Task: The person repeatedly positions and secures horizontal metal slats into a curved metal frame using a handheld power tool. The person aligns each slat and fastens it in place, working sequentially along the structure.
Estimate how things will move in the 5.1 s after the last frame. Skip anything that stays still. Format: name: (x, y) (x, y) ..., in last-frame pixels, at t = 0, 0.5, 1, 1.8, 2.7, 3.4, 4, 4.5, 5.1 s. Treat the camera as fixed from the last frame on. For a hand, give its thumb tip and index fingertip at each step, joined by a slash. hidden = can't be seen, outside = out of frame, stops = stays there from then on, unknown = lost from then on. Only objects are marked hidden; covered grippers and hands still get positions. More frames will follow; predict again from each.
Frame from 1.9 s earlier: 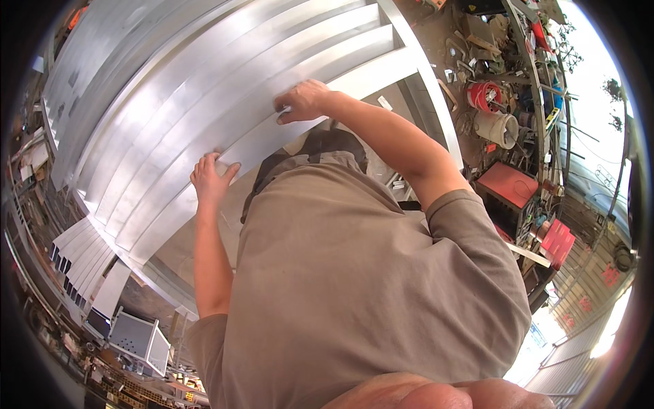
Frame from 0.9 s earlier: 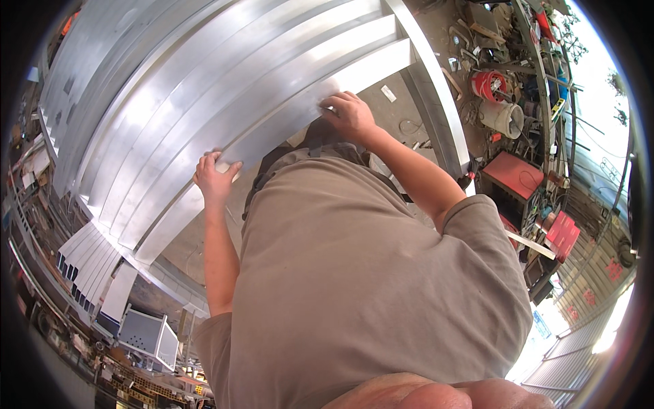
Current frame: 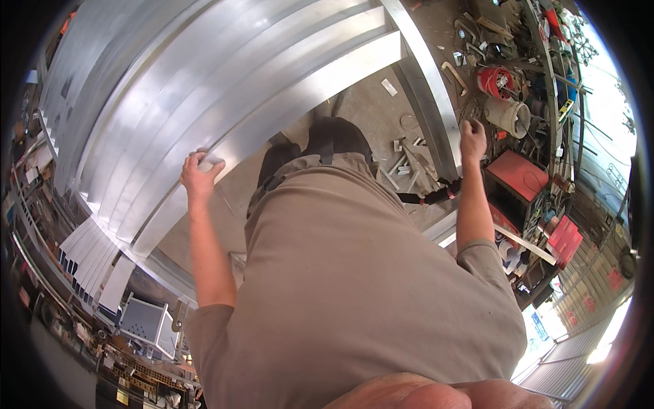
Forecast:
long aluminum slat: (257, 127) (264, 119) (263, 120) (264, 125) (259, 133) (257, 137) stops
welding gun with red-wrapped handle: (458, 184) (469, 155) (469, 152) (535, 80) (179, 48) (194, 50) (201, 55) (196, 59) (353, 4)
right hand: (466, 121)/(470, 120) (466, 138)/(474, 139) (448, 139)/(451, 147) (529, 114)/(526, 102) (413, 31)/(423, 19) (406, 29)/(415, 18) (404, 31)/(413, 17) (403, 28)/(414, 16) (474, 47)/(487, 55)

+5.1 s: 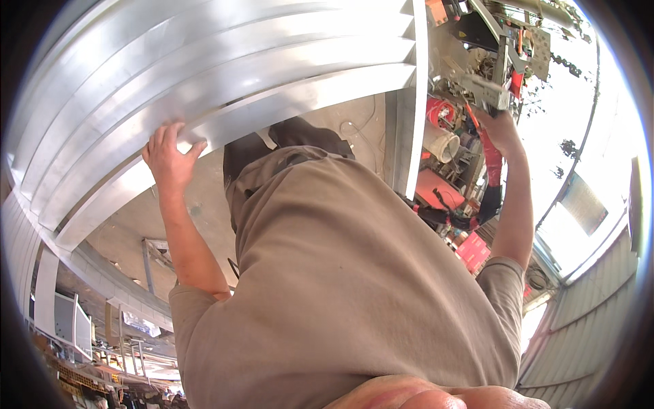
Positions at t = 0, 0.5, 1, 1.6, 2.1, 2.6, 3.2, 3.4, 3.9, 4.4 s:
long aluminum slat: hidden outside outside outside (386, 47) (417, 86) (318, 152) (314, 147) (300, 166) (267, 170)
welding gun with red-wrapped handle: (488, 95) (446, 150) (416, 157) (414, 154) (446, 220) (446, 220) (446, 220) (446, 220) hidden hidden
left hand: (199, 144)/(181, 126) (225, 2)/outside outside outside (391, 49)/(416, 37) (455, 124)/(458, 92) (329, 178)/(316, 153) (330, 173)/(314, 152) (321, 210)/(316, 176) (271, 208)/(257, 162)
right hand: (476, 110)/(478, 116) (426, 150)/(427, 152) (399, 159)/(400, 160) (398, 157)/(397, 158) (456, 139)/(458, 132) (514, 150)/(527, 146) (491, 126)/(483, 123) (490, 118)/(481, 116) (493, 113)/(489, 109) (462, 119)/(462, 108)

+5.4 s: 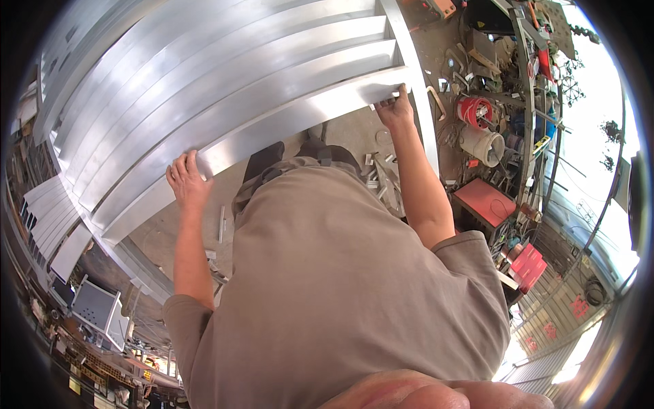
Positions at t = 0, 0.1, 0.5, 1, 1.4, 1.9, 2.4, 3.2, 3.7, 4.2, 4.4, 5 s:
long aluminum slat: (255, 134) (255, 130) (256, 129) (257, 129) (231, 143) (230, 143) (253, 132) (259, 123) (260, 119) (258, 120) (259, 121) (255, 129)
welding gun with red-wrapped handle: (450, 190) (450, 190) (450, 190) (450, 190) (450, 190) (450, 190) (450, 190) (450, 190) (447, 174) (469, 140) (494, 136) (498, 107)
right hand: (403, 85)/(391, 84) (400, 82)/(388, 82) (397, 81)/(385, 80) (397, 81)/(385, 80) (398, 82)/(387, 80) (397, 78)/(382, 76) (395, 80)/(383, 81) (442, 167)/(441, 168) (420, 153)/(419, 163) (456, 149)/(456, 147) (483, 148)/(483, 144) (498, 113)/(483, 101)

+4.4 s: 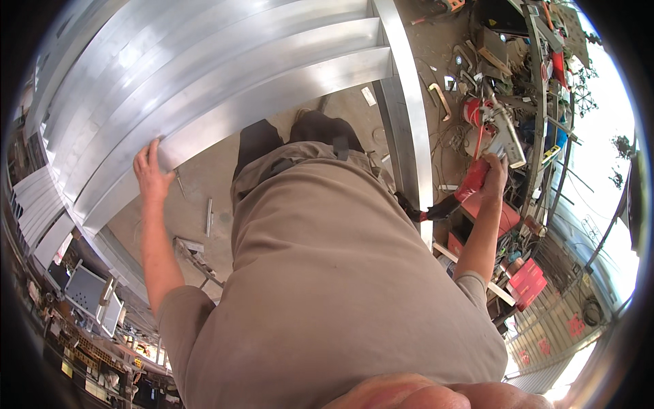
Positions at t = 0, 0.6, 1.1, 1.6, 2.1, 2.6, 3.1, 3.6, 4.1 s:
long aluminum slat: (231, 115) (218, 123) (207, 128) (201, 128) (197, 131) (195, 133) (193, 135) (193, 136) (199, 131)
welding gun with red-wrapped handle: (501, 138) (515, 95) (404, 10) (374, 10) (363, 13) (361, 12) (363, 11) (364, 8) (481, 71)
right hand: (487, 154)/(488, 149) (508, 105)/(487, 88) (405, 30)/(423, 36) (388, 33)/(414, 45) (379, 36)/(402, 44) (379, 35)/(402, 45) (380, 34)/(407, 44) (379, 32)/(403, 36) (472, 86)/(479, 87)

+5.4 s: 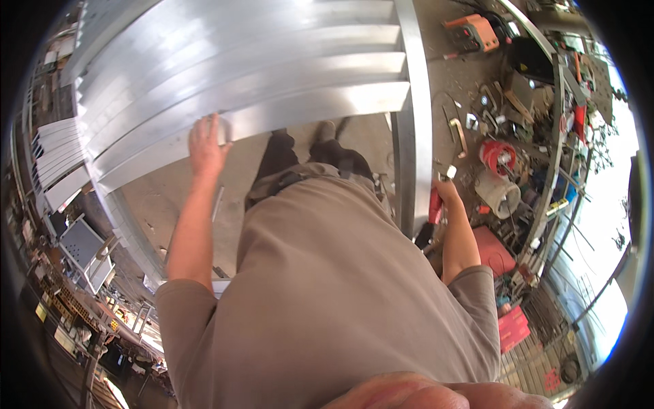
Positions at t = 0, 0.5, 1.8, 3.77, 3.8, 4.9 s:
long aluminum slat: (250, 120) (224, 132) (224, 132) (224, 132) (224, 132) hidden
long aluminum slat: hidden outside outside (249, 159) (251, 159) (254, 149)
welding gun with red-wrapped handle: (442, 182) (442, 215) hidden hidden hidden (420, 235)
left hand: (227, 143)/(214, 113) (189, 31)/(167, 28) (148, 4)/outside (197, 165)/(179, 163) (208, 161)/(190, 152) (226, 164)/(211, 148)
right hand: (431, 179)/(433, 177) (438, 195)/(441, 193) (383, 23)/outside (295, 154)/(302, 133) (294, 154)/(301, 133) (380, 122)/(381, 126)

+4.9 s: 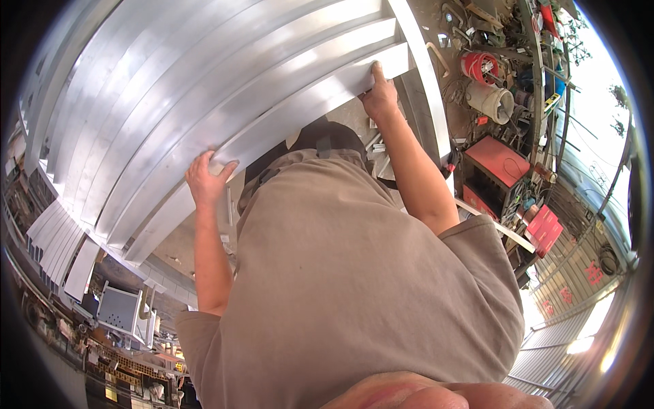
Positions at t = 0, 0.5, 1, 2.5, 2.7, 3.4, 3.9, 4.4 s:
right hand: (376, 64)/(375, 68) (376, 65)/(374, 67) (376, 66)/(373, 67) (379, 65)/(371, 67) (379, 64)/(370, 67) (452, 131)/(454, 133) (433, 131)/(434, 138) (427, 130)/(428, 132)

